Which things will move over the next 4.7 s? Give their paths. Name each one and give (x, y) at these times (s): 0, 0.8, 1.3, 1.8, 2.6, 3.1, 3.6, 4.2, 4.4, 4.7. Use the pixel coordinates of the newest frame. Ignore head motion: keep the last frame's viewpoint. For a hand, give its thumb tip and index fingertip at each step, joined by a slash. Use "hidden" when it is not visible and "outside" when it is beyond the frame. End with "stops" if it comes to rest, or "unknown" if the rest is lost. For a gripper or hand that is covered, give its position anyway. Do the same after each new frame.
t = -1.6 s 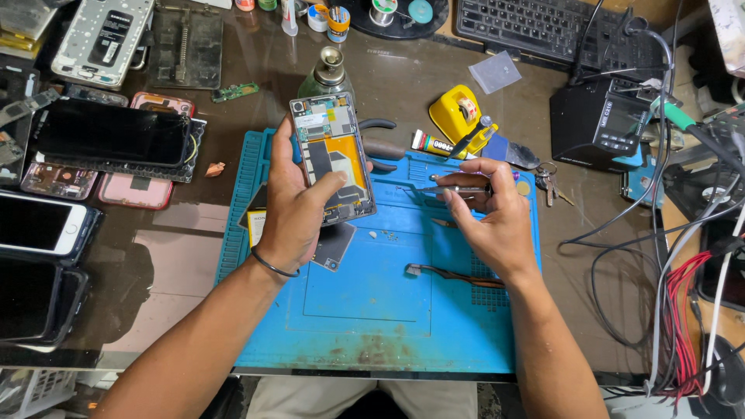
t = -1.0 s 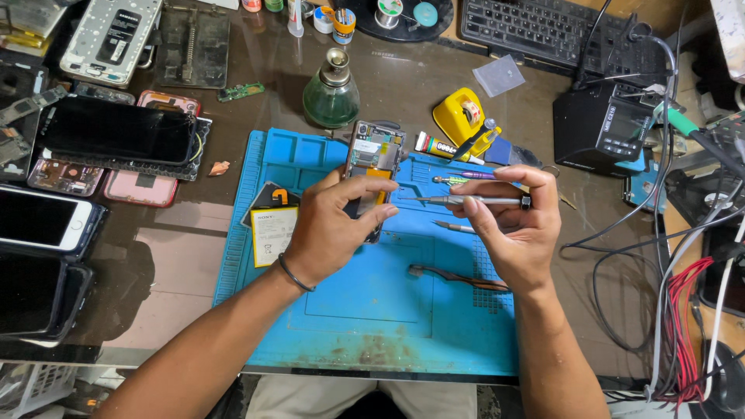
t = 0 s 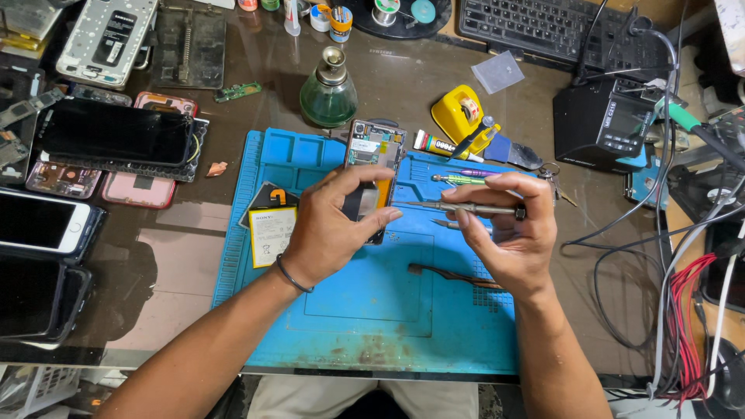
opened smartphone with exposed internals: (372, 180) (367, 160) (371, 160) (373, 163) (382, 171) (382, 172) (381, 169) (348, 143) (326, 132) (334, 140)
silver precision screwdriver with black cap: (468, 207) (487, 242) (475, 243) (472, 242) (467, 234) (469, 237) (471, 235) (473, 220) (457, 216) (450, 214)
left hand: (396, 210)/(393, 171) (394, 215)/(341, 123) (393, 218)/(354, 132) (392, 217)/(361, 133) (394, 221)/(370, 149) (388, 220)/(370, 147) (393, 221)/(374, 148) (376, 199)/(341, 124) (364, 185)/(315, 110) (366, 194)/(324, 116)
right hand: (460, 216)/(494, 182) (479, 249)/(525, 248) (460, 242)/(498, 241) (456, 241)/(488, 237) (446, 246)/(464, 231) (446, 253)/(467, 228) (449, 250)/(469, 222) (465, 221)/(487, 206) (445, 213)/(451, 195) (435, 212)/(440, 192)

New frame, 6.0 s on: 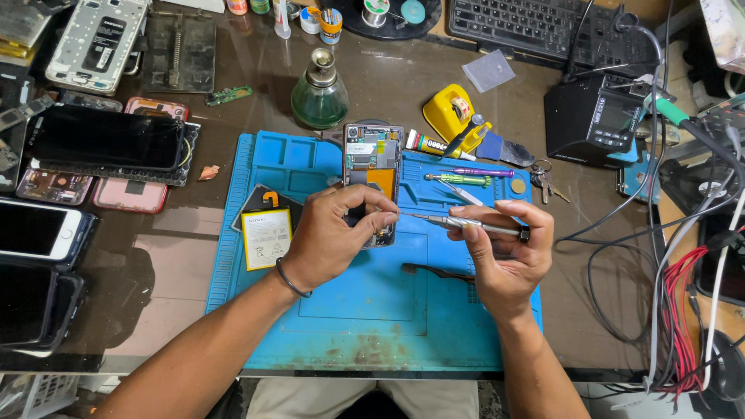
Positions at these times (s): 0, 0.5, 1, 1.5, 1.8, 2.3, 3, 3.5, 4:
opened smartphone with exposed internals: (372, 183) (373, 184) (369, 185) (356, 166) (358, 166) (361, 168) (372, 177) (373, 179) (380, 185)
silver precision screwdriver with black cap: (471, 225) (470, 229) (477, 231) (422, 261) (416, 258) (415, 258) (428, 252) (428, 253) (432, 257)
left hand: (398, 214)/(396, 206) (398, 214)/(397, 207) (387, 204)/(376, 158) (358, 176)/(342, 127) (360, 177)/(346, 130) (366, 182)/(350, 131) (375, 190)/(361, 138) (358, 181)/(359, 139) (350, 182)/(366, 147)
right hand: (470, 227)/(504, 206) (463, 231)/(499, 211) (474, 235)/(514, 219) (407, 264)/(429, 258) (406, 261)/(424, 255) (399, 261)/(416, 253) (417, 266)/(430, 239) (420, 263)/(428, 243) (422, 270)/(431, 247)

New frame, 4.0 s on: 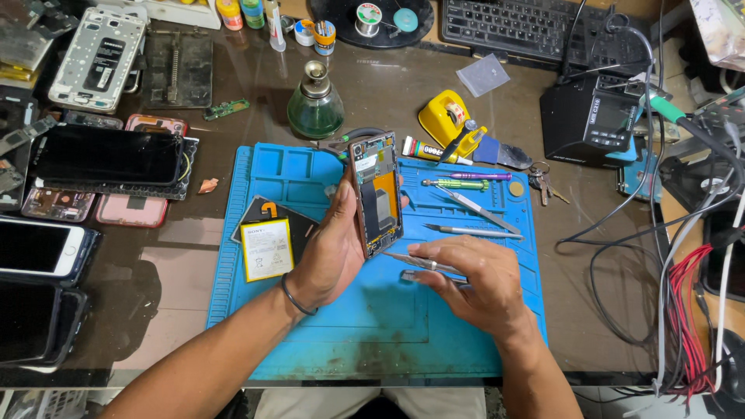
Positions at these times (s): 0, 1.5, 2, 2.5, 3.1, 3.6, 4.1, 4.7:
opened smartphone with exposed internals: (376, 193) (378, 196) (379, 197) (373, 189) (348, 176) (299, 151) (349, 172) (347, 169)
silver precision screwdriver with black cap: (428, 264) (421, 269) (411, 267) (426, 268) (461, 235) (446, 240) (458, 250) (458, 250)
left hand: (345, 191)/(361, 156) (368, 200)/(364, 157) (381, 210)/(369, 159) (381, 211)/(361, 150) (353, 190)/(339, 135) (260, 137)/(303, 119) (333, 170)/(331, 130) (328, 170)/(324, 131)
right hand: (419, 278)/(427, 254) (415, 278)/(427, 265) (415, 278)/(423, 266) (413, 272)/(421, 255) (458, 236)/(475, 232) (450, 249)/(461, 242) (361, 245)/(359, 236) (359, 232)/(353, 244)

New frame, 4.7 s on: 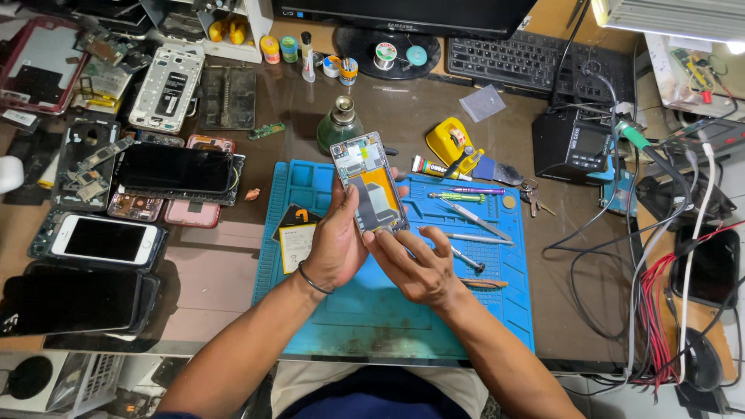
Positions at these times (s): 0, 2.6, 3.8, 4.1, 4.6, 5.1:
opened smartphone with exposed internals: (369, 185) (288, 149) (276, 148) (295, 157) (345, 180) (376, 200)
yellow-edged phone battery: (297, 247) (297, 247) (296, 255) (361, 247) (392, 280) (431, 245)
dark phone back cover: (306, 219) (306, 219) (324, 234) (328, 237) (372, 275) (379, 286)
left hand: (354, 187)/(351, 154) (245, 152)/(288, 116) (235, 147)/(269, 113) (255, 147)/(298, 123) (311, 162)/(354, 151) (351, 183)/(387, 175)
right hand: (379, 235)/(375, 245) (498, 386)/(495, 390) (306, 258)/(319, 232) (379, 239)/(382, 222) (407, 269)/(409, 250) (449, 242)/(456, 227)

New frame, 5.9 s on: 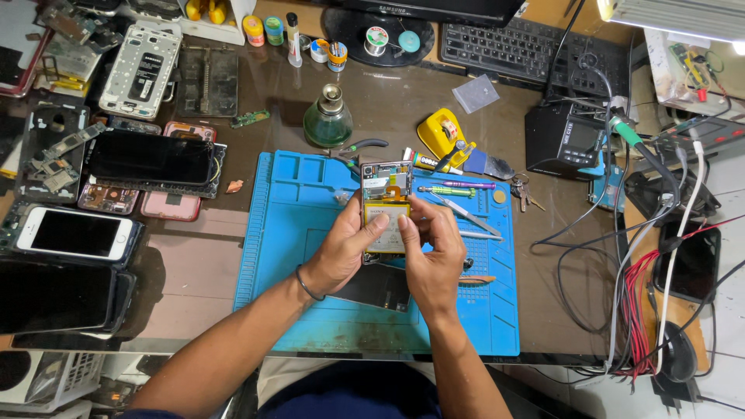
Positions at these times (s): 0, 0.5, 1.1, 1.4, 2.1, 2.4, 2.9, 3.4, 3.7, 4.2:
opened smartphone with exposed internals: (385, 213) (388, 213) (378, 214) (366, 218) (368, 210) (293, 159) (168, 136) (263, 150) (349, 185) (381, 218)
yellow-edged phone battery: (385, 228) (387, 227) (379, 227) (369, 231) (370, 223) (303, 173) (190, 153) (275, 169) (357, 200) (392, 229)
dark phone back cover: (370, 285) (370, 285) (370, 285) (370, 285) (370, 285) (367, 280) (309, 242) (297, 237) (288, 219) (288, 219)
left hand: (389, 216)/(389, 181) (386, 212)/(393, 185) (378, 215)/(378, 190) (368, 198)/(365, 186) (376, 203)/(370, 191) (288, 142)/(292, 136) (149, 137)/(157, 115) (255, 141)/(251, 120) (348, 179)/(346, 156) (391, 208)/(399, 200)
right hand: (402, 219)/(411, 197) (409, 219)/(419, 196) (389, 238)/(387, 239) (380, 241)/(380, 244) (381, 237)/(377, 237) (371, 301)/(378, 254) (322, 239)/(322, 222) (314, 222)/(344, 237) (386, 260)/(398, 209) (402, 247)/(393, 244)

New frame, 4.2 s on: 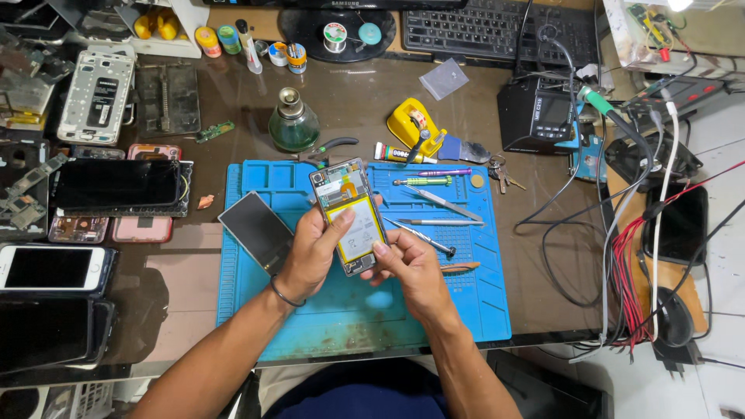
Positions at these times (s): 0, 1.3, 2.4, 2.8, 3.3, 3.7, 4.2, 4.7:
opened smartphone with exposed internals: (350, 218) (319, 212) (354, 235) (336, 223) (327, 222) (336, 227) (356, 242) (362, 249)
yellow-edged phone battery: (355, 229) (320, 226) (353, 252) (334, 237) (328, 235) (336, 240) (354, 255) (359, 261)
yellow and white glue tube: (400, 155) (406, 143) (409, 232) (459, 221) (442, 211) (446, 216) stops
silver craft knife: (442, 222) (442, 222) (442, 222) (442, 222) (442, 222) (433, 213) (423, 201) (463, 250)
left hand: (355, 207)/(365, 199) (323, 202)/(331, 183) (376, 239)/(374, 228) (339, 210)/(301, 153) (332, 203)/(328, 181) (343, 210)/(341, 186) (370, 232)/(370, 211) (372, 238)/(374, 215)
right hand: (376, 245)/(369, 242) (421, 153)/(432, 154) (407, 242)/(424, 227) (446, 226)/(468, 222) (427, 237)/(422, 235) (430, 213)/(431, 221) (423, 201)/(425, 200) (454, 251)/(450, 227)

